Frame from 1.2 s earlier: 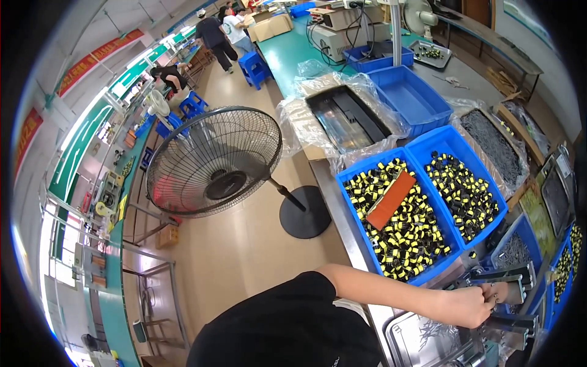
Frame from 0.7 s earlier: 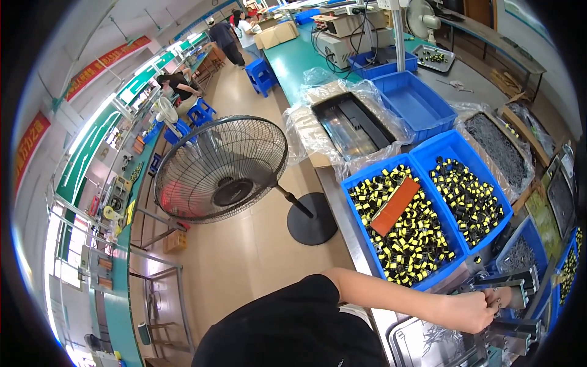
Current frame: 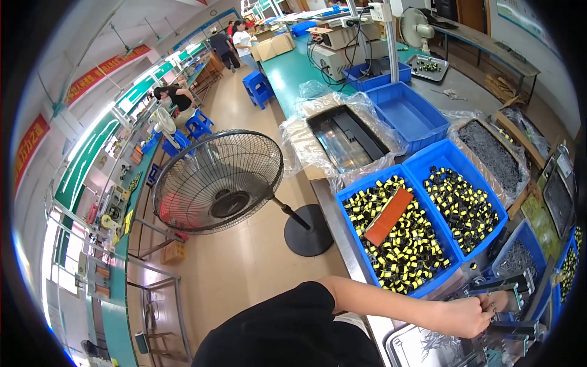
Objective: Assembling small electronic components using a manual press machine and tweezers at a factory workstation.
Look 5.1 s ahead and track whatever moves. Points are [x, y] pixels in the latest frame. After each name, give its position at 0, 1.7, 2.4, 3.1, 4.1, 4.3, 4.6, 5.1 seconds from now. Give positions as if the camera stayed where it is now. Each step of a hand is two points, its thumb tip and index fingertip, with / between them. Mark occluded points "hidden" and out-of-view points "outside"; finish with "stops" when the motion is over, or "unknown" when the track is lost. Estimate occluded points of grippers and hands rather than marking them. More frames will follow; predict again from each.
black and yellow electronic component: hidden hidden hidden [469, 352] [442, 366] [442, 366] outside outside
left hand: [473, 325]/[478, 314] [471, 327]/[479, 314] [473, 328]/[485, 314] [463, 355]/[477, 346] [436, 365]/[444, 363] [435, 364]/[445, 363] [434, 365]/[441, 364] [431, 366]/[438, 365]
right hand: outside outside outside outside outside stops

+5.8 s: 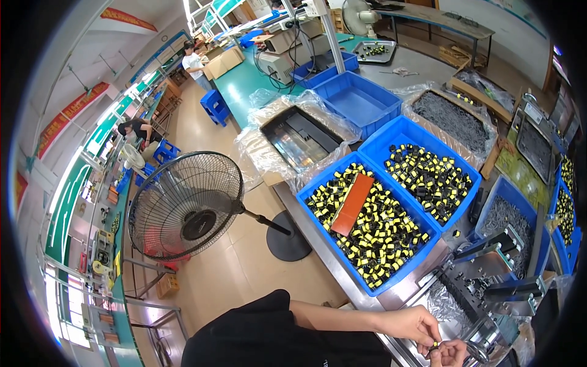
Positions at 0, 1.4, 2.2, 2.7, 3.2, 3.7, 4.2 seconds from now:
black and yellow electronic component: [435, 345] [411, 280] hidden hidden hidden hidden hidden
black and yellow electronic component: hidden hidden hidden [433, 245] [418, 271] [422, 272] [428, 295]
left hand: [430, 343]/[436, 342] [406, 285]/[416, 270] [438, 205]/[443, 191] [425, 252]/[441, 237] [406, 277]/[426, 260] [416, 282]/[433, 266] [425, 303]/[433, 295]
right hand: [432, 351]/[447, 343] [440, 345]/[445, 338] [460, 322]/[474, 291] [468, 317]/[478, 288] [468, 317]/[479, 290] [471, 308]/[480, 288] [477, 293]/[483, 289]

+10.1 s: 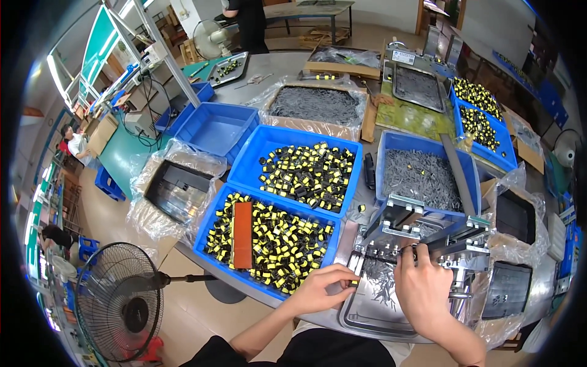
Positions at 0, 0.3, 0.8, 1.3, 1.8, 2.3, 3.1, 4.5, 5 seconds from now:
black and yellow electronic component: [353, 283] [353, 282] [352, 282] [357, 278] [356, 277] [359, 277] [358, 285] [345, 287] [329, 276]
right hand: [404, 263]/[412, 248] [402, 264]/[410, 249] [400, 263]/[407, 250] [412, 259]/[417, 245] [420, 266]/[421, 257] unknown

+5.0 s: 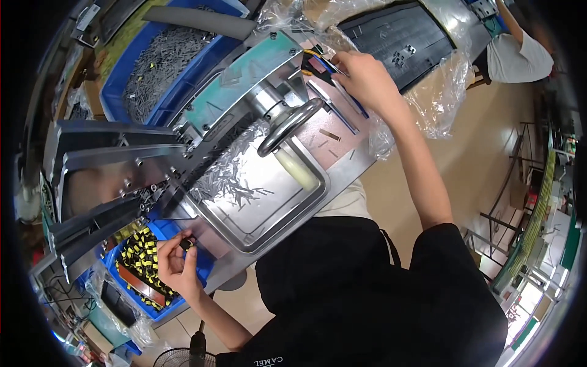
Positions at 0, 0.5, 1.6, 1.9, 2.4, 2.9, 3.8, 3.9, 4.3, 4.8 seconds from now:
black and yellow electronic component: [187, 243] [180, 247] [208, 241] [206, 239] [212, 237] stops
metal tweezers: hidden [326, 60] [187, 227] [163, 215] [175, 223] [181, 221] [179, 218] [179, 215] [189, 221] [183, 222]
left hand: [192, 247]/[179, 237] [186, 251]/[172, 241] [216, 244]/[197, 232] [215, 242]/[197, 229] [219, 240]/[204, 228] [220, 241]/[203, 228] unknown
right hand: [339, 74]/[338, 63] [338, 71]/[337, 65] [235, 269]/[190, 288] [175, 200]/[136, 209] [182, 212]/[155, 215] [189, 205]/[159, 215] [187, 198]/[155, 214] [186, 198]/[157, 212] [194, 202]/[164, 215] [185, 200]/[161, 217]

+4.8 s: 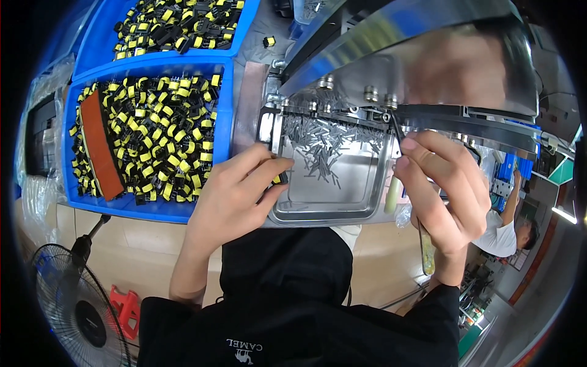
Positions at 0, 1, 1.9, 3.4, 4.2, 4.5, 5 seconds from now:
black and yellow electronic component: [280, 178] [279, 177] [280, 177] [266, 171] [263, 167] [254, 159] [299, 193]
metal tweezers: [412, 183] [425, 179] [441, 186] [429, 150] hidden hidden hidden
left hand: [277, 187]/[286, 165] [276, 186]/[286, 164] [277, 187]/[286, 165] [260, 182]/[274, 158] [265, 177]/[272, 158] [256, 171]/[263, 148] [300, 202]/[301, 178]
right hand: [403, 162]/[409, 160] [400, 156]/[411, 147] [421, 165]/[442, 162] [424, 160]/[433, 149] [326, 149]/[319, 128] [331, 154]/[327, 136] [337, 214]/[355, 203]

